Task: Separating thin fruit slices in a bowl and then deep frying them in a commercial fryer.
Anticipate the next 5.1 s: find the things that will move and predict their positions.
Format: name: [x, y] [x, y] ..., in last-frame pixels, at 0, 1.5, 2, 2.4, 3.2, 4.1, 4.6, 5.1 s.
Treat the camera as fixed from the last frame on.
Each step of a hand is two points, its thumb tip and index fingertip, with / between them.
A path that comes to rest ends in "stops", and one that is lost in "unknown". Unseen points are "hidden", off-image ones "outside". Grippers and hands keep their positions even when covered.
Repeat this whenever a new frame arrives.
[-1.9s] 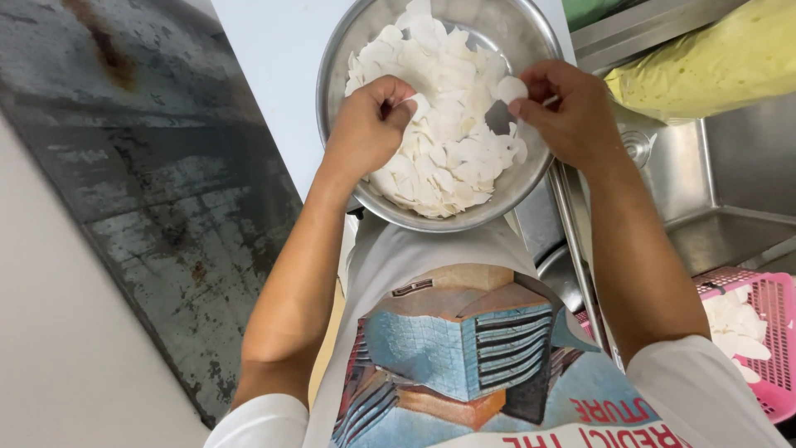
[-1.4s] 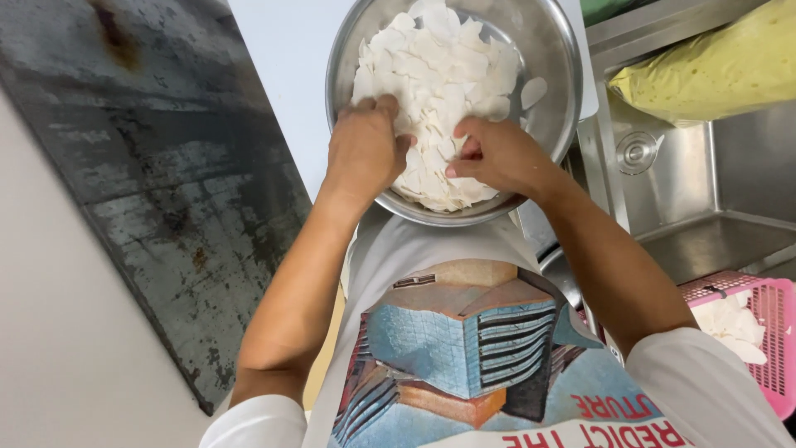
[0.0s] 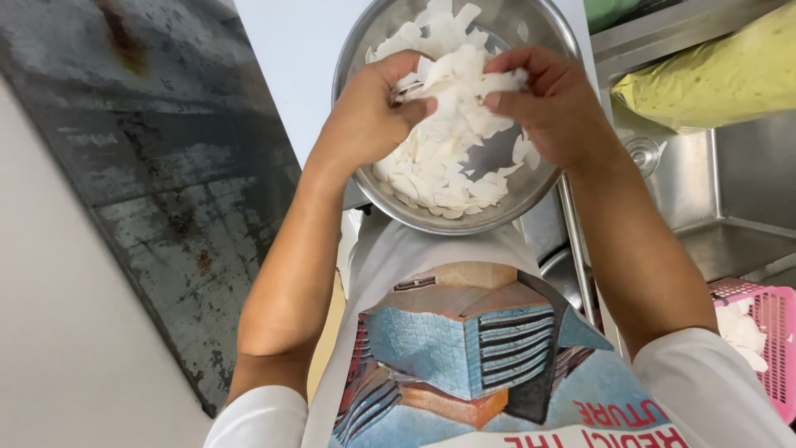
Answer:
small bunch of thin white slices: hidden [510, 94] hidden hidden hidden hidden hidden [499, 77]
few thin white slices: hidden hidden [435, 68] [402, 102] [391, 106] [412, 101] [423, 97] hidden
left hand: [435, 100]/[442, 82] [417, 79]/[428, 83] [433, 70]/[434, 65] [403, 83]/[400, 99] [402, 105]/[400, 92] [411, 147]/[411, 136] [427, 116]/[423, 99] [403, 94]/[397, 66]
right hand: [489, 99]/[495, 70] [502, 66]/[503, 76] [479, 71]/[491, 61] [488, 77]/[489, 86] [443, 31]/[454, 19] [447, 144]/[440, 122] [439, 130]/[445, 105] [496, 79]/[500, 79]

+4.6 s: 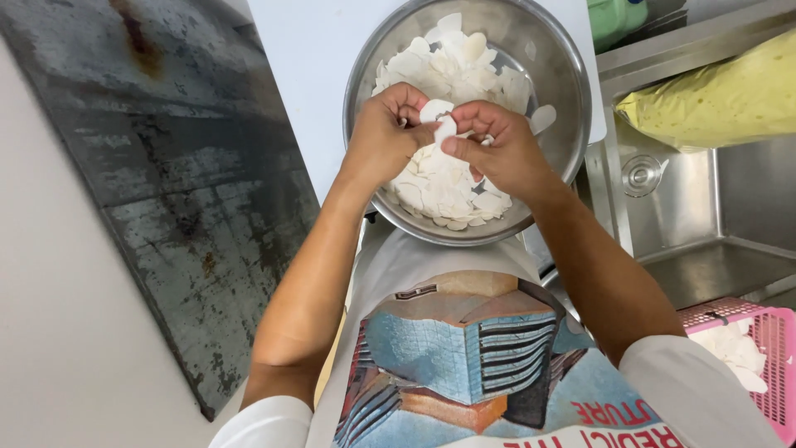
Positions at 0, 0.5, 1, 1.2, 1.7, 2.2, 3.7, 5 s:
small bunch of thin white slices: hidden [508, 95] [471, 123] [487, 123] [532, 122] hidden hidden hidden
few thin white slices: [433, 112] hidden hidden hidden [403, 91] [394, 92] [395, 113] [432, 133]
left hand: [436, 131]/[432, 113] [413, 108]/[409, 81] [417, 148]/[420, 144] [442, 163]/[428, 150] [400, 109]/[404, 109] [400, 91]/[404, 103] [427, 109]/[406, 115] [431, 141]/[443, 123]
right hand: [447, 144]/[454, 120] [505, 97]/[509, 98] [450, 125]/[458, 120] [506, 91]/[516, 97] [499, 118]/[505, 129] [478, 149]/[494, 158] [465, 127]/[474, 101] [513, 161]/[509, 159]

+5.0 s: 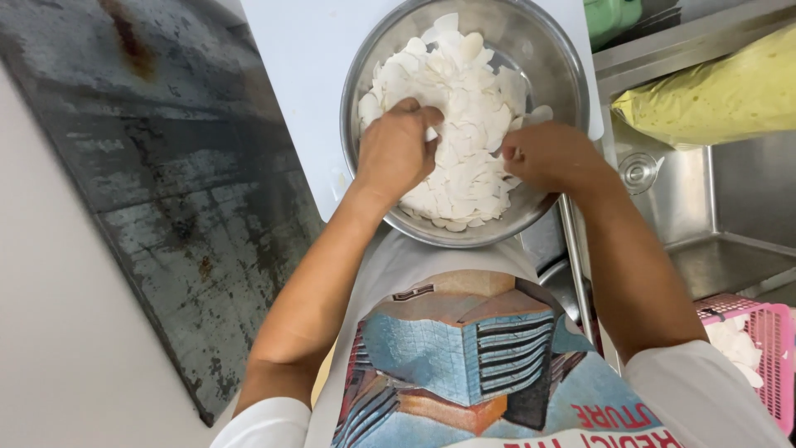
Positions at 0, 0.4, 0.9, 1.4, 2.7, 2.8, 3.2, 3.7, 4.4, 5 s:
small bunch of thin white slices: hidden hidden [530, 111] [520, 110] [591, 82] [590, 90] [553, 91] [544, 104] [532, 119] [550, 101]
few thin white slices: [430, 133] [443, 138] [445, 132] [413, 113] [427, 117] [431, 118] [440, 127] [468, 157] [443, 128] [437, 125]
left hand: [430, 141]/[441, 123] [442, 145]/[452, 131] [478, 135]/[475, 125] [422, 119]/[419, 87] [439, 121]/[443, 120] [444, 122]/[449, 121] [450, 132]/[454, 132] [467, 164]/[475, 159] [445, 138]/[454, 131] [438, 131]/[447, 119]
right hand: [511, 161]/[507, 158] [503, 126]/[509, 112] [487, 113]/[491, 109] [494, 112]/[500, 109] [612, 64]/[581, 59] [622, 39]/[584, 62] [522, 99]/[529, 103] [523, 145]/[515, 134] [519, 120]/[520, 117] [516, 100]/[516, 100]

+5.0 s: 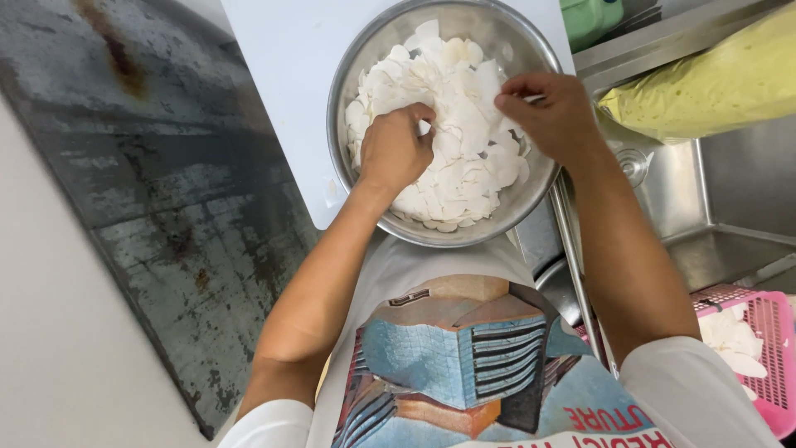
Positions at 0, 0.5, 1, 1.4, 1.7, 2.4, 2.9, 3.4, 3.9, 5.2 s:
small bunch of thin white slices: [532, 98] hidden hidden hidden hidden [508, 155] hidden hidden hidden hidden
few thin white slices: [424, 127] [461, 129] [445, 125] [429, 121] [416, 119] [394, 138] hidden hidden hidden hidden
left hand: [425, 133]/[434, 121] [456, 139]/[467, 129] [472, 185]/[476, 174] [446, 121]/[441, 122] [433, 120]/[431, 126] [404, 145]/[408, 140] [684, 262]/[679, 249] outside [716, 328]/[699, 320] [381, 433]/[383, 437]
right hand: [499, 99]/[499, 99] [516, 144]/[513, 143] [498, 176]/[503, 179] [492, 150]/[497, 157] [468, 181]/[482, 181] [488, 154]/[487, 149] [644, 210]/[627, 195] outside [767, 393]/[772, 389] [715, 305]/[728, 296]

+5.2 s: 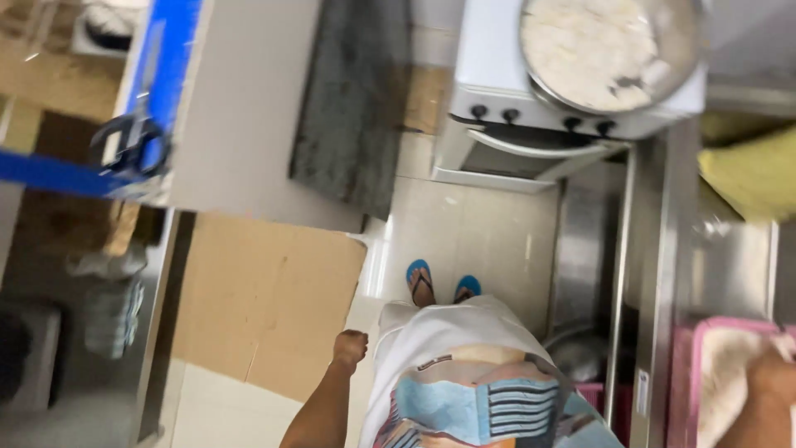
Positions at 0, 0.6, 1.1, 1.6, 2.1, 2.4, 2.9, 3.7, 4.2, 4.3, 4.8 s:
thin white oval slice: hidden hidden hidden hidden [544, 20] [550, 25] [536, 44] [528, 41] [525, 43] [526, 41] [523, 25]
thin white oval slice: hidden hidden hidden hidden hidden hidden hidden hidden [591, 13] [611, 9] [639, 5]
left hand: [365, 339]/[366, 342] [370, 309]/[375, 302] [375, 189]/[374, 195] [415, 121]/[415, 123] [517, 27]/[514, 27] outside/[554, 7] [535, 20]/[539, 25] [524, 19]/[534, 21] [520, 21]/[530, 23] [524, 19]/[532, 22] [525, 3]/[531, 5]
right hand: [761, 324]/[777, 318] [642, 163]/[651, 146] [568, 45]/[572, 27] [567, 47]/[567, 33] [540, 21]/[543, 17] outside [624, 34]/[609, 36] [555, 69]/[556, 40] [588, 27]/[576, 18] [606, 18]/[591, 8] [620, 15]/[620, 5]

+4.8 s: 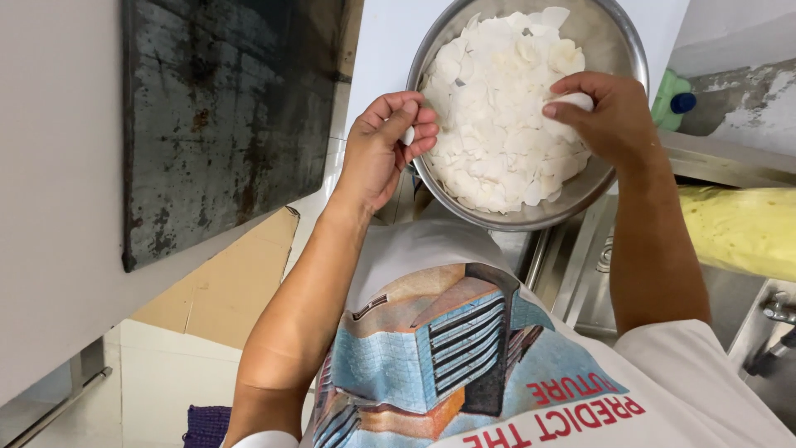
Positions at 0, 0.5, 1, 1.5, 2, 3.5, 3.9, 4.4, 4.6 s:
thin white oval slice: [408, 134] [428, 139] [435, 138] [467, 151] [432, 171] [412, 168] [394, 170] stops
thin white oval slice: [572, 102] [572, 87] [557, 112] hidden hidden hidden hidden hidden hidden
clump of thin white slices: hidden hidden hidden hidden hidden [462, 103] [497, 121] [515, 117] hidden
left hand: [412, 106]/[422, 102] [439, 110]/[446, 105] [450, 113]/[455, 103] [466, 121]/[477, 125] [439, 156]/[442, 144] [420, 153]/[423, 142] [401, 153]/[402, 143] [405, 145]/[407, 136] [398, 145]/[403, 135]
right hand: [546, 110]/[551, 91] [561, 94]/[550, 86] [572, 89]/[567, 86] [520, 75]/[520, 60] [449, 77]/[454, 64] [445, 134]/[441, 77] [480, 140]/[475, 123] [508, 135]/[496, 102] [479, 193]/[449, 148]

